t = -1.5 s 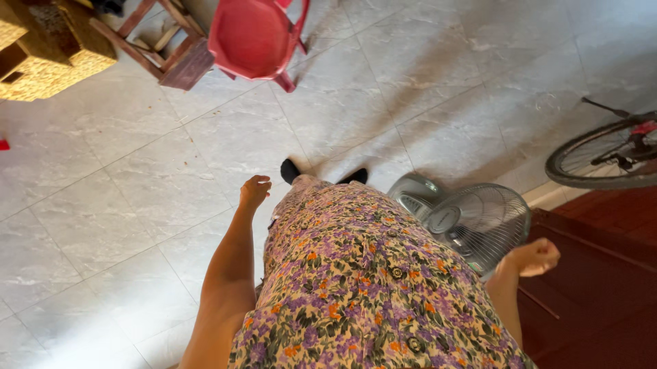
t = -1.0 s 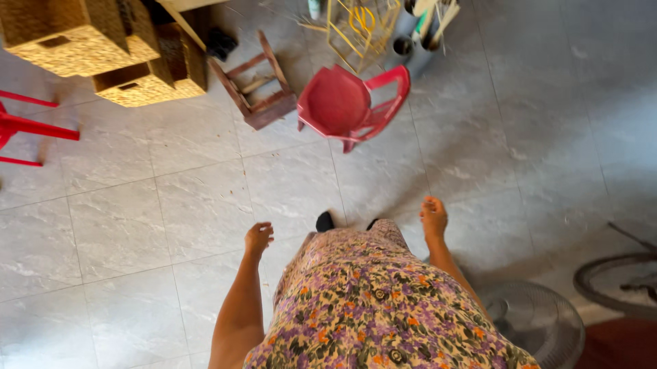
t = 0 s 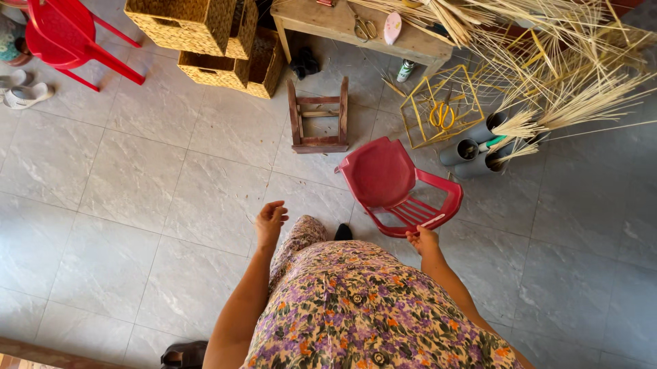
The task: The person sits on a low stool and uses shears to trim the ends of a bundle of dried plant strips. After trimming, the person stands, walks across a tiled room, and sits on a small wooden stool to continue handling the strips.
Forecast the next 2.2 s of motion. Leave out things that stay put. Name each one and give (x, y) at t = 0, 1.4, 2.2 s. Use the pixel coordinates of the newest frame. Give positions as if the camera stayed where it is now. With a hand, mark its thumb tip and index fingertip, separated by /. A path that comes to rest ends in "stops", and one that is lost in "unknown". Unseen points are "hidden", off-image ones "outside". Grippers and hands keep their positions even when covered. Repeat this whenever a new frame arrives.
dark red plastic chair: (388, 182) (452, 165) (386, 154)
left hand: (282, 200)/(285, 195) (288, 90)/(292, 89) (373, 163)/(371, 163)
right hand: (416, 218)/(414, 221) (387, 76)/(392, 67) (383, 101)/(380, 97)

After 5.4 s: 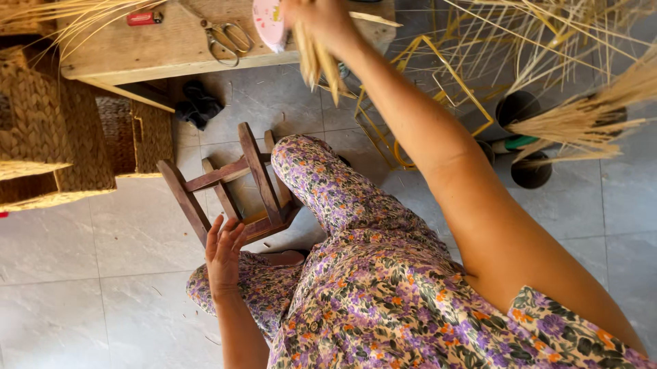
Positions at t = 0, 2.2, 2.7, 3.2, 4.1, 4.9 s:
thin bundle of dried strips: hidden hidden hidden (188, 71) (235, 165) (248, 198)
left hand: (225, 231)/(221, 215) (173, 261)/(187, 232) (168, 264)/(185, 233) (190, 250)/(185, 228) (247, 234)/(261, 221) (254, 234)/(258, 222)

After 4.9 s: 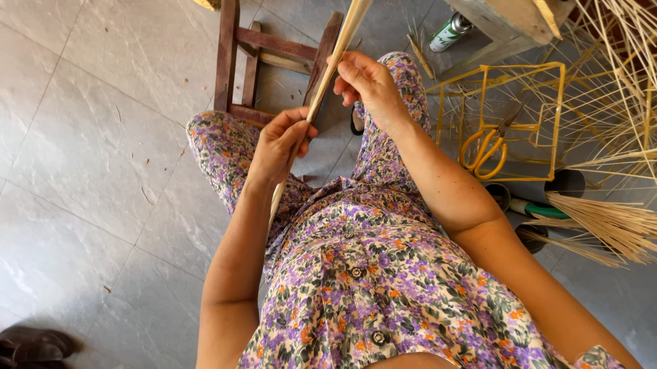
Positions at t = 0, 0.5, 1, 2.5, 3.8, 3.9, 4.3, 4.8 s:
thin bundle of dried strips: (324, 82) (320, 92) (318, 90) (288, 72) (230, 81) (215, 81) (176, 75) (179, 52)
short binding strip: hidden (317, 110) (316, 107) (299, 111) (452, 44) (450, 63) hidden hidden
left hand: (301, 121)/(309, 114) (311, 115)/(312, 108) (313, 110)/(316, 104) (283, 97)/(296, 89) (231, 107)/(246, 98) (216, 112)/(230, 105) (196, 130)/(208, 129) (200, 120)/(212, 119)
right hand: (344, 67)/(330, 66) (324, 98)/(325, 101) (334, 98)/(332, 98) (314, 123)/(316, 121) (462, 50)/(467, 45) (466, 59)/(470, 50) outside outside

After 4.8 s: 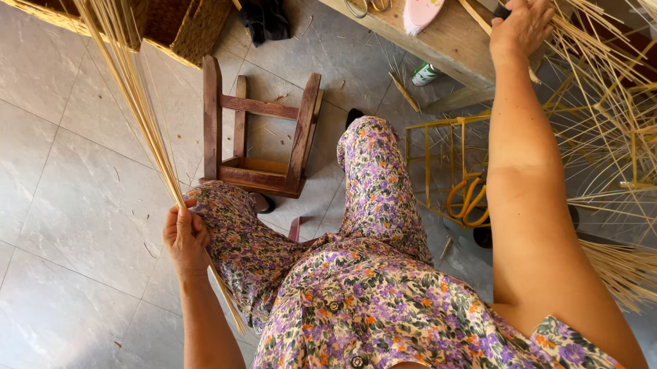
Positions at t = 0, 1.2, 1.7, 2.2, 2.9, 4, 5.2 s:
small wooden stool: (259, 131) (259, 131) (261, 131) (262, 125) (260, 118) (282, 113) (282, 113)
thin bundle of dried strips: (156, 149) (164, 206) (151, 204) (127, 208) (139, 202) (199, 161) (186, 232)
black-handled knife: (501, 12) (360, 193) hidden hidden (322, 132) (368, 119) (371, 181)
left hand: (181, 208)/(193, 203) (180, 224)/(193, 219) (177, 241)/(189, 236) (164, 254)/(178, 247) (170, 242)/(184, 237) (209, 196)/(218, 193) (243, 100)/(240, 92)
right hand: (495, 17)/(510, 1) (335, 178)/(327, 172) (271, 200)/(273, 174) (273, 184)/(272, 157) (303, 133)/(311, 137) (348, 126)/(339, 114) (354, 190)/(341, 175)

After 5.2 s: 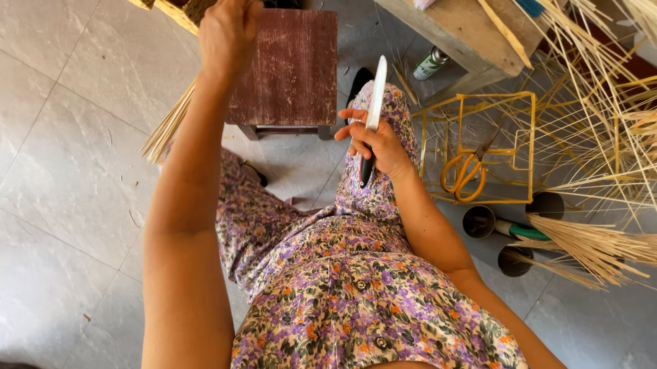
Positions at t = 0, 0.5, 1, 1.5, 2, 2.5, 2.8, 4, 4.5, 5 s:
thin bundle of dried strips: (187, 103) outside (286, 13) (270, 153) stops
black-handled knife: (373, 121) (365, 110) (358, 111) (350, 113) (355, 152) (332, 179) (325, 192) (341, 204) (345, 210) (376, 197)
single dried strip: hidden hidden hidden hidden (318, 53) (315, 163) (320, 161) (299, 172) (315, 196) (328, 194)
left hand: outside (297, 5)/outside (285, 11)/(281, 11) outside/(272, 2) (274, 93)/(276, 93) (282, 196)/(284, 194) (292, 194)/(298, 193) (275, 203)/(283, 201) (299, 212)/(304, 211) (295, 219)/(300, 219)
right hand: (355, 127)/(343, 115) (350, 120)/(334, 109) (344, 120)/(328, 110) (339, 118)/(322, 109) (350, 115)/(327, 118) (321, 178)/(311, 153) (316, 189)/(306, 168) (336, 198)/(326, 174) (334, 201)/(326, 184) (367, 185)/(361, 166)

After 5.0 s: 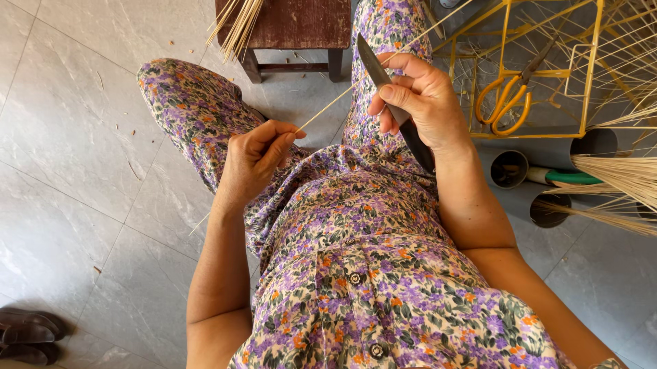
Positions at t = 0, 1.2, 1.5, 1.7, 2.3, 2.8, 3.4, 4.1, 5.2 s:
black-handled knife: (394, 105) (514, 68) (408, 121) (365, 136) (436, 98) (509, 79) (381, 135) (448, 106) (388, 142)
single dried strip: (334, 103) (300, 117) (317, 104) (330, 117) (336, 113) (307, 121) (344, 116) (355, 111) (329, 118)
left hand: (293, 134)/(299, 135) (248, 155)/(257, 155) (282, 133)/(291, 133) (301, 135)/(308, 136) (275, 150)/(284, 149) (257, 155)/(264, 156) (316, 136)/(323, 137) (283, 154)/(290, 153) (302, 139)/(309, 142)
right hand: (384, 88)/(377, 64) (519, 37)/(520, 18) (401, 106)/(394, 65) (352, 130)/(338, 102) (431, 84)/(427, 58) (521, 50)/(522, 30) (370, 124)/(359, 98) (446, 89)/(437, 69) (383, 132)/(370, 91)

